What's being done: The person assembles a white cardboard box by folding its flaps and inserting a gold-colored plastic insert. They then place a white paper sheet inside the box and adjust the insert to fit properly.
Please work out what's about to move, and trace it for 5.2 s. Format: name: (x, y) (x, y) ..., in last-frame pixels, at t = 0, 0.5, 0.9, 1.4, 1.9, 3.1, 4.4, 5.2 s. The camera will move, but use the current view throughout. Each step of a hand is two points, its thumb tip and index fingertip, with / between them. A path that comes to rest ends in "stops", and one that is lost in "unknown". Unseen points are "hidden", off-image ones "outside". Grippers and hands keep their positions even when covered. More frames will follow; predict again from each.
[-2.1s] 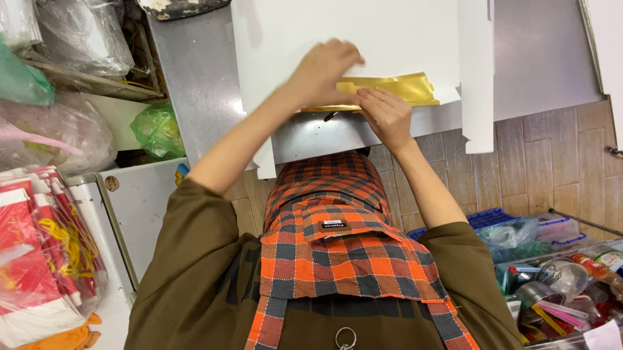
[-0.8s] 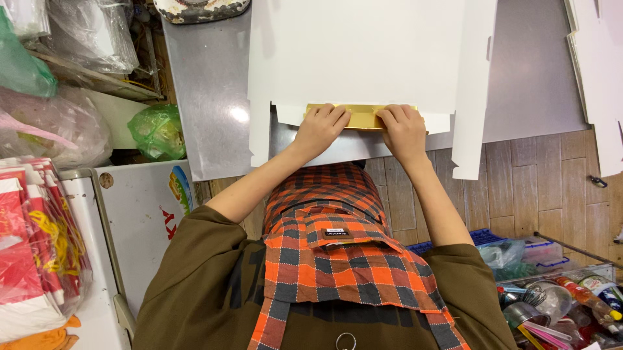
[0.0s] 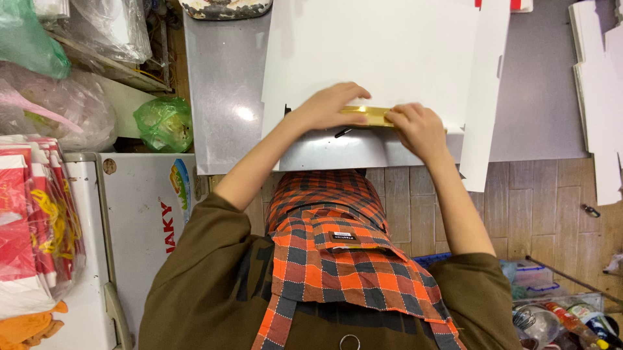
white and gold cardboard box: (375, 53) (369, 46) (358, 56) (347, 78) (355, 66) (365, 58) (372, 57) (372, 59)
left hand: (360, 116)/(362, 96) (271, 80)/(307, 77) (292, 123)/(319, 90) (312, 157)/(323, 148) (321, 116)/(319, 114) (335, 125)/(337, 115) (344, 124)/(347, 84) (346, 133)/(345, 103)
right hand: (389, 124)/(388, 112) (417, 115)/(450, 82) (341, 163)/(360, 106) (398, 135)/(399, 121) (502, 76)/(474, 69) (384, 122)/(382, 119) (373, 131)/(388, 89) (369, 134)/(384, 111)

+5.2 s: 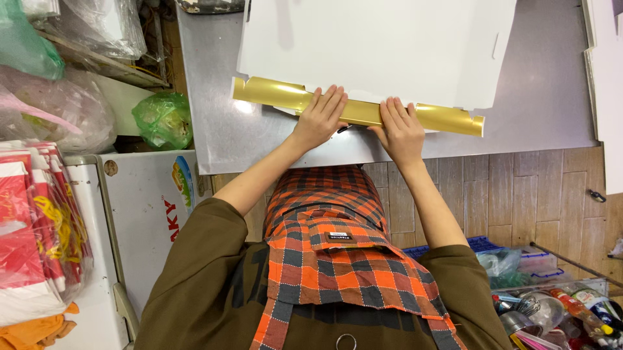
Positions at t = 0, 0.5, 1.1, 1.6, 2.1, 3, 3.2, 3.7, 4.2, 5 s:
white and gold cardboard box: (372, 49) (370, 46) (366, 48) (365, 52) (363, 44) (354, 32) (357, 30) (349, 47) (344, 69) (356, 51)
left hand: (346, 125)/(344, 95) (347, 121)/(355, 106) (336, 114)/(347, 95) (338, 116)/(345, 104) (337, 111)/(342, 103) (324, 104)/(332, 50) (334, 105)/(329, 48) (270, 77)/(287, 56) (283, 126)/(311, 102) (297, 118)/(292, 95)
right hand: (370, 126)/(384, 102) (377, 126)/(385, 106) (378, 117)/(376, 100) (380, 115)/(374, 108) (384, 108)/(383, 106) (369, 107)/(372, 77) (352, 111)/(357, 70) (386, 117)/(393, 109) (406, 118)/(384, 104) (442, 94)/(428, 85)

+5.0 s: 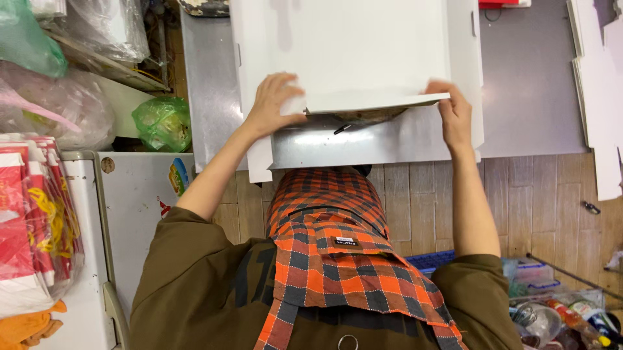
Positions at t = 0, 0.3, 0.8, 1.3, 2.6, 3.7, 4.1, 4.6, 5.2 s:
white and gold cardboard box: (362, 53) (357, 54) (379, 40) (372, 55) (357, 60) (370, 41) (365, 45) stops
left hand: (302, 119)/(298, 96) (234, 64)/(249, 68) (318, 71)/(296, 30) (295, 71)/(293, 20) (264, 115)/(273, 110) (332, 83)/(338, 72) (344, 87)/(348, 78) (347, 93)/(348, 85) (345, 89)/(341, 85)
right hand: (447, 96)/(432, 88) (394, 120)/(401, 101) (343, 141)/(344, 105) (478, 83)/(481, 74) (407, 157)/(401, 126) (387, 78)/(394, 72) (369, 75)/(376, 63) (372, 88)/(365, 75) (369, 86)/(366, 80)

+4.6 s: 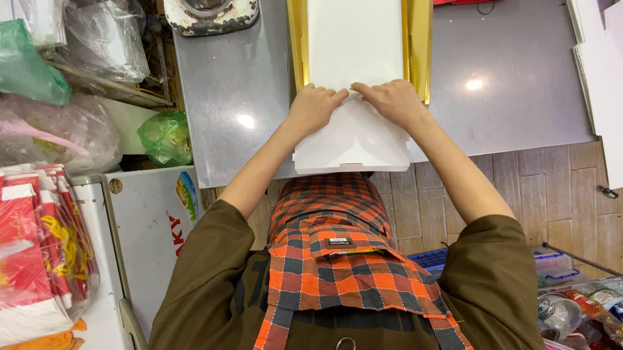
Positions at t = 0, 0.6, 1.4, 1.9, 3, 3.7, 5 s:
white and gold cardboard box: (356, 58) (356, 58) (359, 56) (373, 50) (363, 78) (357, 69) (359, 61)
left hand: (340, 104)/(341, 96) (338, 100)/(334, 96) (329, 81)/(317, 54) (333, 31)/(334, 16) (349, 155)/(344, 147) (319, 99)/(322, 66) (324, 112)/(360, 96)
right hand: (365, 97)/(357, 85) (362, 95)/(358, 89) (356, 116)/(355, 80) (439, 112)/(438, 107) (474, 107)/(448, 89) (392, 103)/(390, 91) (373, 111)/(366, 94)

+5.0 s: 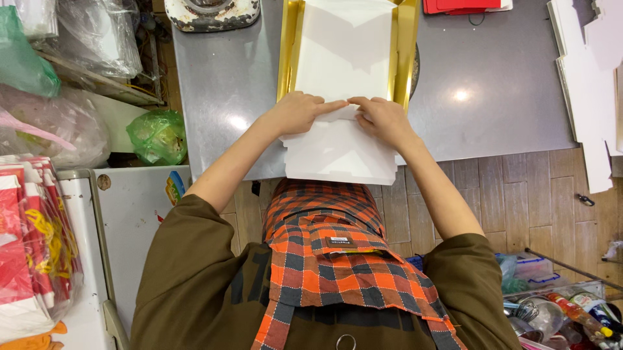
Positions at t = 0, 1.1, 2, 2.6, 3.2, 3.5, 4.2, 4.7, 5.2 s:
white and gold cardboard box: (346, 66) (351, 62) (285, 83) (311, 69) (331, 31) (336, 20) (348, 40) (341, 43) (334, 46)
left hand: (311, 115)/(347, 101) (305, 121)/(309, 114) (266, 164)/(269, 158) (265, 143)/(268, 140) (263, 124)/(255, 117) (263, 112)/(252, 95) (307, 130)/(293, 111) (307, 132)/(315, 113) (333, 134)/(322, 112)
right hand: (359, 116)/(353, 99) (357, 115)/(361, 112) (315, 129)/(317, 120) (395, 127)/(402, 108) (416, 97)/(442, 64) (414, 71)/(449, 27) (412, 101)/(433, 64) (404, 106)/(407, 84) (386, 112)/(387, 88)

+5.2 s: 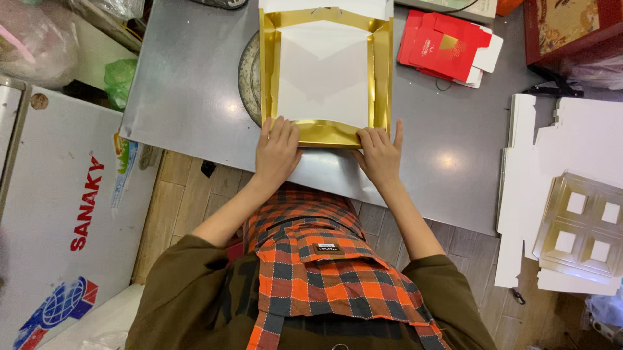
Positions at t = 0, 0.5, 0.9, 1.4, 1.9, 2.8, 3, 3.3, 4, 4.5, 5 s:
white and gold cardboard box: (325, 74) (331, 79) (326, 85) (326, 84) (327, 83) (329, 84) (325, 83) (325, 87) (323, 86) (319, 101) (312, 86)
left hand: (298, 152)/(294, 128) (315, 150)/(310, 138) (296, 156)/(296, 136) (292, 151)/(290, 139) (296, 141)/(298, 140) (273, 140)/(271, 135) (267, 142)/(268, 136) (273, 146)/(271, 145) (258, 142)/(256, 140) (281, 126)/(244, 70) (226, 66)/(219, 50)
right hand: (353, 150)/(359, 129) (337, 147)/(337, 137) (342, 159)/(348, 142) (345, 160)/(349, 145) (341, 154)/(344, 146) (338, 154)/(345, 147) (343, 156)/(346, 145) (372, 154)/(369, 150) (350, 172)/(360, 152) (333, 117)/(332, 86) (364, 72)/(381, 51)

